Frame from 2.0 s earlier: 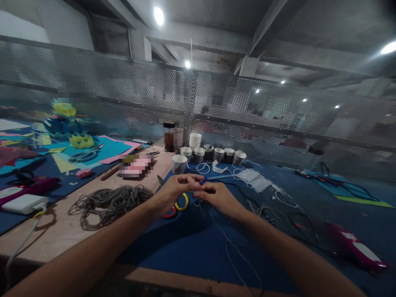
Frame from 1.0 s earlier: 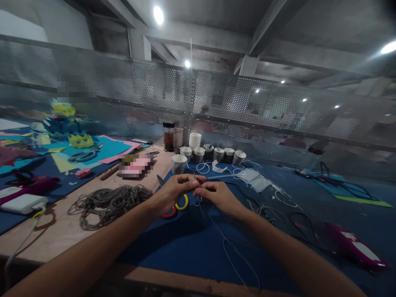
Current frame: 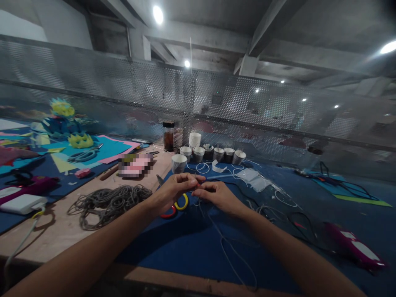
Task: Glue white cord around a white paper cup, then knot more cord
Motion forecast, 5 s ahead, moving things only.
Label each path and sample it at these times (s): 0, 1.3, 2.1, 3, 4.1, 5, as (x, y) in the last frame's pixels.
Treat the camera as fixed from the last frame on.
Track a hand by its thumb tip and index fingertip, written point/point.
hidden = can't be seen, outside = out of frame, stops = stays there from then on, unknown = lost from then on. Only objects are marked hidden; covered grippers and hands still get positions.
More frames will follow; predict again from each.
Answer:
thin white cord: (217, 228) (212, 221) (211, 225) (214, 224) stops
left hand: (197, 182)/(195, 186) (200, 178)/(202, 181) (198, 182)/(194, 186) (201, 192)/(200, 193) stops
right hand: (195, 192)/(197, 200) (197, 185)/(198, 192) (195, 190)/(195, 197) (203, 179)/(200, 184) stops

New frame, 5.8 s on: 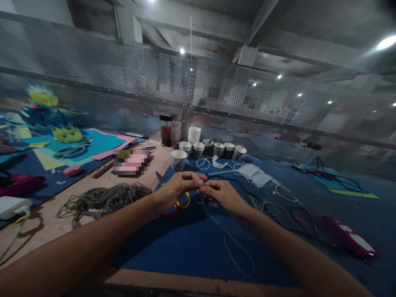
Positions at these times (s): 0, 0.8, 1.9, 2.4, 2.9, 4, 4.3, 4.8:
right hand: (201, 187)/(198, 194) (201, 187)/(198, 196) (203, 184)/(197, 195) (199, 191)/(197, 198) (200, 189)/(197, 196) (206, 180)/(203, 182) (207, 180)/(204, 180) (215, 172)/(213, 174)

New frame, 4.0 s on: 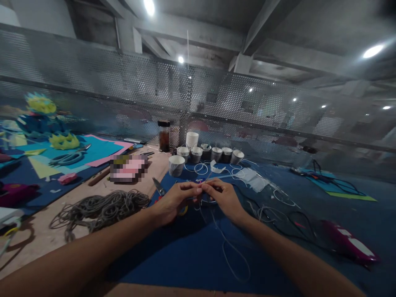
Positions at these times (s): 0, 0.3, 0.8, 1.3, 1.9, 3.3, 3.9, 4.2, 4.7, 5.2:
thin white cord: (218, 229) (218, 227) (217, 231) (221, 232) (222, 229) (212, 226) stops
left hand: (203, 191)/(202, 193) (202, 188)/(200, 192) (201, 187)/(201, 188) (195, 180)/(202, 182) (192, 178)/(204, 179) (196, 181)/(195, 183) (197, 181)/(197, 181) stops
right hand: (204, 186)/(200, 188) (205, 186)/(201, 186) (212, 178)/(211, 180) (217, 174)/(215, 177) (218, 172)/(217, 175) (207, 186)/(205, 187) (206, 184)/(206, 187) (205, 186)/(206, 188) (206, 184)/(205, 190) (209, 182)/(206, 191)

